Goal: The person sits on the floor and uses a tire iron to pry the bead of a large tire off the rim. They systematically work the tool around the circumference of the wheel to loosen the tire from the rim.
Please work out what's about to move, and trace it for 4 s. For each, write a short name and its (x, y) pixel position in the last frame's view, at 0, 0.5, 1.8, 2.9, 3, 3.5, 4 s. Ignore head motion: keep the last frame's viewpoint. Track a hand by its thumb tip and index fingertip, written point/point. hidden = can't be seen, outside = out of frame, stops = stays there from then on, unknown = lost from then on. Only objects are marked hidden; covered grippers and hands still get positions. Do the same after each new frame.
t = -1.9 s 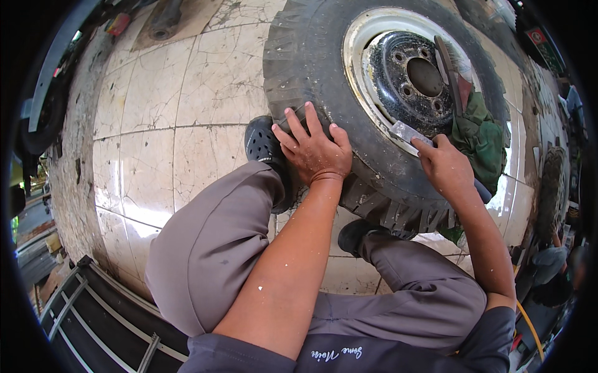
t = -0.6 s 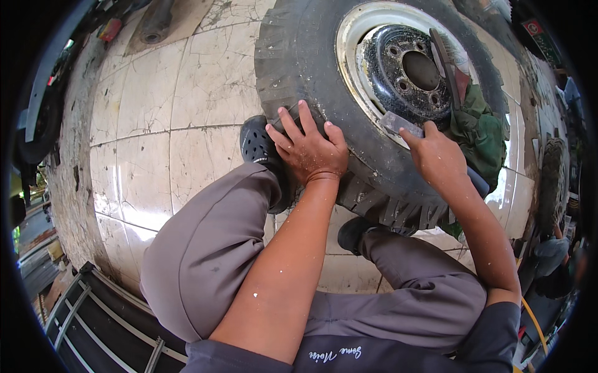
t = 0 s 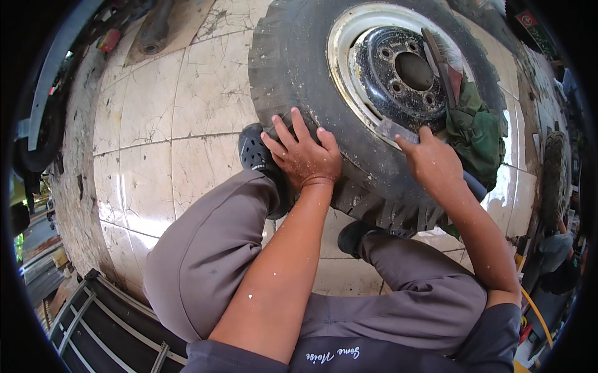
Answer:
metal scraper with blue handle: (430, 155) (424, 147) (427, 154) (417, 158) (415, 159) (419, 157) (419, 157)
right hand: (419, 159)/(403, 143) (413, 150)/(396, 132) (413, 151)/(403, 128) (408, 157)/(395, 138) (408, 158)/(395, 137) (407, 155)/(395, 132) (407, 154)/(395, 131)

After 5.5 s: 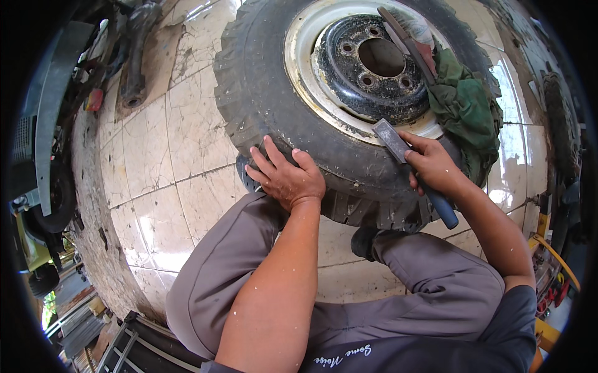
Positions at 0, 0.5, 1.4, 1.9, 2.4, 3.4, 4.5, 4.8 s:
metal scraper with blue handle: (416, 171) (415, 169) (415, 170) (424, 157) (432, 150) (427, 131) (428, 121) (424, 121)
left hand: (295, 151)/(263, 139) (296, 151)/(264, 139) (298, 152)/(265, 138) (294, 153)/(262, 140) (286, 160)/(256, 146) stops
right hand: (409, 153)/(399, 134) (408, 154)/(399, 135) (408, 154)/(397, 135) (413, 150)/(402, 126) (421, 156)/(407, 147) (413, 141)/(404, 142) (416, 130)/(402, 130) (414, 132)/(399, 132)

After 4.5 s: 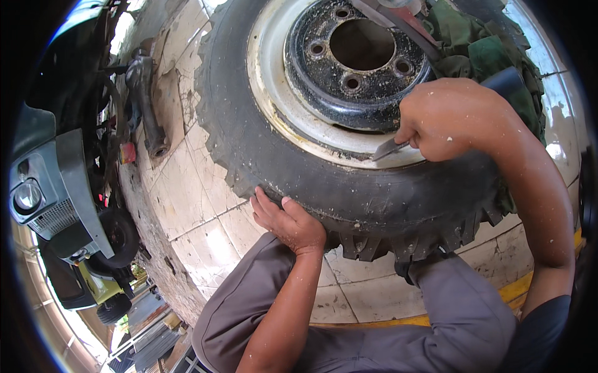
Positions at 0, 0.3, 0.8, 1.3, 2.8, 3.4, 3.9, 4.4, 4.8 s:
metal scraper with blue handle: (439, 119) (434, 119) (399, 125) (421, 127) (424, 154) (423, 149) (420, 166) (405, 118) (438, 105)
right hand: (424, 139)/(408, 139) (422, 141)/(405, 141) (388, 142)/(373, 141) (400, 139)/(380, 130) (384, 158)/(375, 150) (402, 153)/(385, 134) (437, 164)/(411, 153) (376, 116)/(384, 120) (415, 98)/(406, 71)

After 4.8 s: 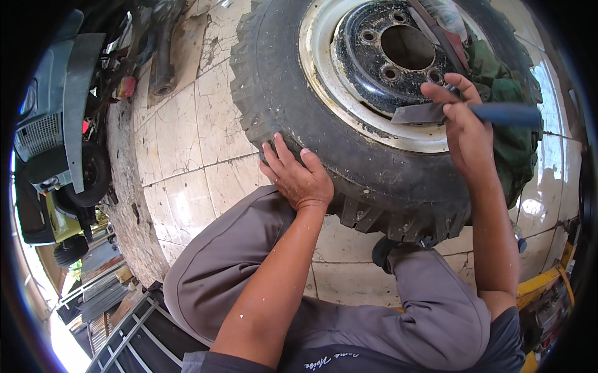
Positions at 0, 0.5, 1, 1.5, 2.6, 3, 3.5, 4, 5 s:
metal scraper with blue handle: (460, 112) (407, 70) (390, 68) (429, 122) (432, 152) (430, 153) (434, 150) (426, 155) (419, 156)
right hand: (445, 100)/(443, 79) (392, 34)/(398, 63) (364, 45)/(379, 71) (397, 99)/(393, 114) (404, 134)/(395, 120) (404, 134)/(394, 119) (402, 135)/(393, 124) (396, 136)/(389, 125) (394, 138)/(391, 114)

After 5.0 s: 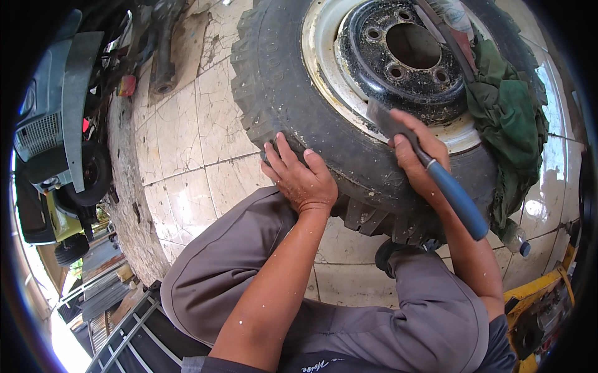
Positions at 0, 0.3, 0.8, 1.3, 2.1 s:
metal scraper with blue handle: (424, 159) (418, 168) (432, 154) (423, 152) (422, 146)
right hand: (399, 140)/(396, 114) (394, 148)/(389, 122) (405, 137)/(398, 122) (395, 133)/(389, 129) (396, 127)/(390, 122)

